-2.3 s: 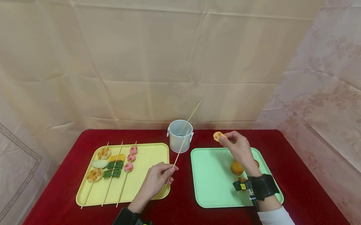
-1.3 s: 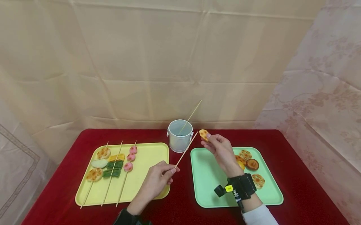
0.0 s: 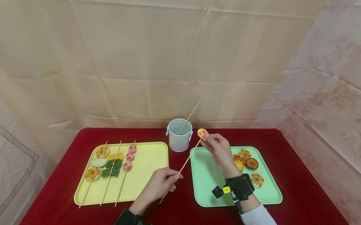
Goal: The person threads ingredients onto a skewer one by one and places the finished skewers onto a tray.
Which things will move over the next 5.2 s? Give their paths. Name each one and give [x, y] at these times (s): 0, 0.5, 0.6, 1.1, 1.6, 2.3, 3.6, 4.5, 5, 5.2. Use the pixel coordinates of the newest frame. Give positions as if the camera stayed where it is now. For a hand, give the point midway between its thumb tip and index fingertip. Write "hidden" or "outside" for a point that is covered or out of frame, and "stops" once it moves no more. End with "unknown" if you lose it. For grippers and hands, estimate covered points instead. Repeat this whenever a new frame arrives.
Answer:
wooden skewer: [182, 169] [182, 169] [182, 169] [181, 169] [180, 166] [180, 159] [177, 156] [173, 161] stops
pale spotted potato slice: [202, 134] [201, 134] [201, 134] [198, 138] [188, 145] [180, 154] [175, 159] [171, 162] stops
left hand: [181, 178] [181, 178] [181, 178] [182, 176] [180, 171] [179, 165] [175, 167] [171, 170] stops
right hand: [207, 135] [206, 136] [206, 137] [202, 137] [192, 144] [184, 152] [211, 147] [237, 159] stops

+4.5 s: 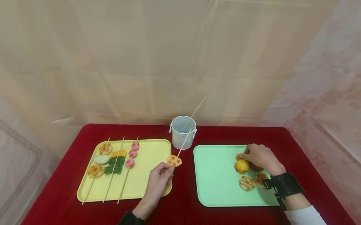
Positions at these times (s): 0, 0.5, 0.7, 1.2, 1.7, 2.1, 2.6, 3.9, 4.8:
wooden skewer: [176, 159] [176, 157] [175, 158] [177, 156] [179, 159] [182, 161] [187, 168] [185, 167] [183, 164]
pale spotted potato slice: [174, 161] [173, 160] [173, 160] [175, 158] [176, 161] [179, 164] [184, 170] [183, 168] [180, 166]
dark orange spotted slice: [239, 157] [240, 157] [240, 157] [235, 144] [216, 137] [214, 136] [213, 138] [199, 143] [186, 155]
left hand: [174, 169] [174, 168] [173, 167] [175, 166] [176, 169] [178, 173] [182, 177] [182, 176] [180, 175]
right hand: [242, 159] [241, 160] [240, 160] [236, 145] [217, 136] [215, 135] [214, 137] [203, 142] [192, 156]

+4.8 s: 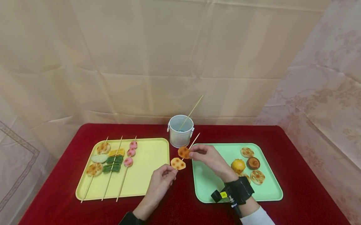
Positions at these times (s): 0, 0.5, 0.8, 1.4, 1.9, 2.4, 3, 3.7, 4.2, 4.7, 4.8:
wooden skewer: [180, 162] [180, 162] [180, 162] [179, 159] [174, 159] [171, 159] [172, 158] [172, 159] [175, 160] [178, 163] [178, 163]
pale spotted potato slice: [178, 164] [178, 164] [177, 164] [176, 161] [172, 161] [169, 160] [170, 159] [171, 160] [173, 162] [176, 164] [177, 165]
dark orange spotted slice: [184, 153] [182, 154] [183, 154] [182, 153] [178, 152] [175, 151] [176, 149] [176, 151] [179, 153] [182, 156] [184, 156]
yellow corn piece: [238, 166] [238, 166] [238, 166] [238, 166] [238, 166] [238, 166] [238, 164] [223, 147] [212, 142] [211, 139] [211, 139]
left hand: [178, 172] [177, 172] [178, 172] [177, 169] [172, 169] [169, 168] [170, 166] [171, 168] [173, 170] [175, 172] [176, 172]
right hand: [189, 154] [188, 155] [189, 154] [210, 146] [228, 152] [235, 162] [235, 163] [222, 145] [213, 138] stops

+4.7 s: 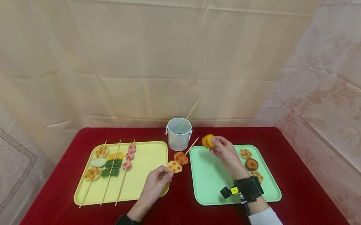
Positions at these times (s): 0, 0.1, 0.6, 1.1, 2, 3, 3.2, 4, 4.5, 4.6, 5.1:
yellow corn piece: [208, 141] [209, 141] [207, 141] [207, 141] [196, 149] [191, 153] [189, 155] [190, 152] [183, 149] stops
left hand: [174, 174] [175, 175] [176, 177] [176, 177] [176, 176] [177, 177] [177, 179] [180, 179] [177, 177] stops
right hand: [212, 138] [212, 138] [211, 138] [210, 138] [198, 146] [192, 150] [190, 152] [200, 149] [220, 156] [224, 159] [237, 172]

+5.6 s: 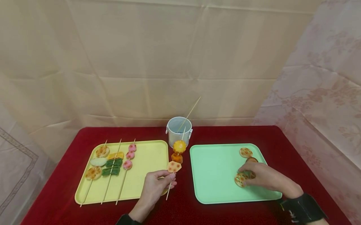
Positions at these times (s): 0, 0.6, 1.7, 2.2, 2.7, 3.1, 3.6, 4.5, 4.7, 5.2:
wooden skewer: [176, 162] [176, 163] [177, 164] [178, 166] [182, 168] [185, 169] [185, 168] stops
pale spotted potato slice: [174, 167] [174, 166] [175, 168] [176, 170] [179, 172] [181, 174] [181, 174] [181, 174] [181, 174] [179, 172]
dark orange spotted slice: [177, 158] [177, 158] [178, 159] [179, 161] [183, 164] stops
yellow corn piece: [179, 146] [180, 146] [181, 148] [183, 150] [187, 152] [190, 155] [190, 155] [191, 155] [191, 155] [189, 152]
lotus root slice: [242, 179] [242, 179] [221, 158] [212, 144] [208, 135] [206, 131] [204, 130] [203, 130] [203, 130] [195, 139]
left hand: [175, 174] [175, 174] [176, 176] [177, 178] [180, 181] stops
right hand: [240, 181] [241, 181] [221, 156] [215, 141] [211, 132] [210, 128] [207, 127] [207, 127] [206, 127] [199, 134]

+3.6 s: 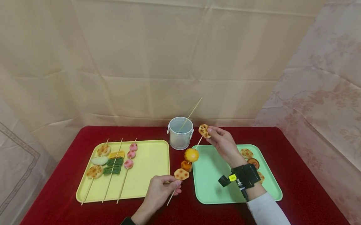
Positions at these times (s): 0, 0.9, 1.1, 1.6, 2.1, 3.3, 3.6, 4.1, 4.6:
wooden skewer: [186, 169] [186, 168] [186, 168] [184, 167] [184, 166] [184, 165] [179, 168] [156, 168] [143, 166]
pale spotted potato slice: [182, 174] [181, 174] [181, 174] [180, 172] [181, 171] [180, 175] [176, 177] [153, 177] [140, 172]
dark orange spotted slice: [186, 166] [186, 166] [186, 166] [185, 164] [186, 163] [183, 166] [180, 167] [157, 166] [142, 162]
yellow corn piece: [191, 155] [191, 155] [191, 155] [190, 152] [191, 151] [187, 154] [183, 155] [160, 154] [145, 153]
lotus root slice: [205, 131] [204, 131] [204, 131] [196, 139] [196, 140] [191, 142] [187, 143] [164, 141] [149, 143]
left hand: [182, 183] [182, 183] [181, 182] [181, 180] [181, 178] [180, 185] [176, 187] [153, 187] [141, 181]
right hand: [208, 128] [208, 127] [208, 127] [200, 135] [198, 137] [192, 141] [190, 139] [200, 138] [200, 139]

